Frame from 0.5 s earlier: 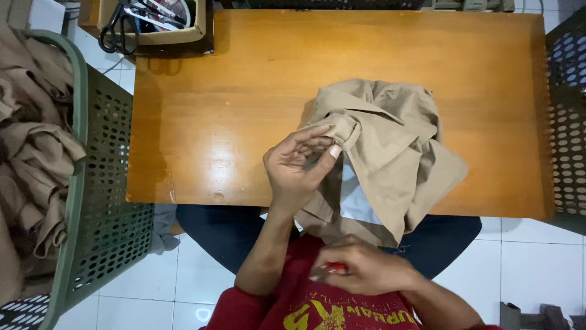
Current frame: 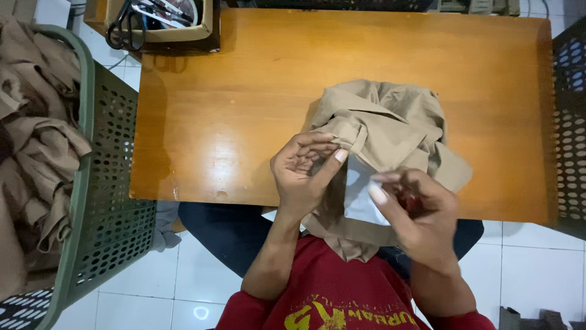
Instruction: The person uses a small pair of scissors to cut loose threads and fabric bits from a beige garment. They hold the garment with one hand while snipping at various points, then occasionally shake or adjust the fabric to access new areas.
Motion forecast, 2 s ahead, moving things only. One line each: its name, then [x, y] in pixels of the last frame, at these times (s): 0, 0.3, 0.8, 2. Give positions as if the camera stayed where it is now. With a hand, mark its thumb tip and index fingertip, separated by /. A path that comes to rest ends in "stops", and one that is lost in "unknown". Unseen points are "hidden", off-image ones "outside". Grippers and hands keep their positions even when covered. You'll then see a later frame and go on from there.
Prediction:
small red thread snips: [407, 199] [415, 195] [386, 189] [376, 205]
left hand: [343, 152]/[330, 136] [343, 160]/[329, 144] [351, 169]/[338, 152] [350, 170]/[334, 154]
right hand: [374, 194]/[377, 183] [378, 177]/[387, 164] [370, 164]/[363, 166] [382, 179]/[370, 176]

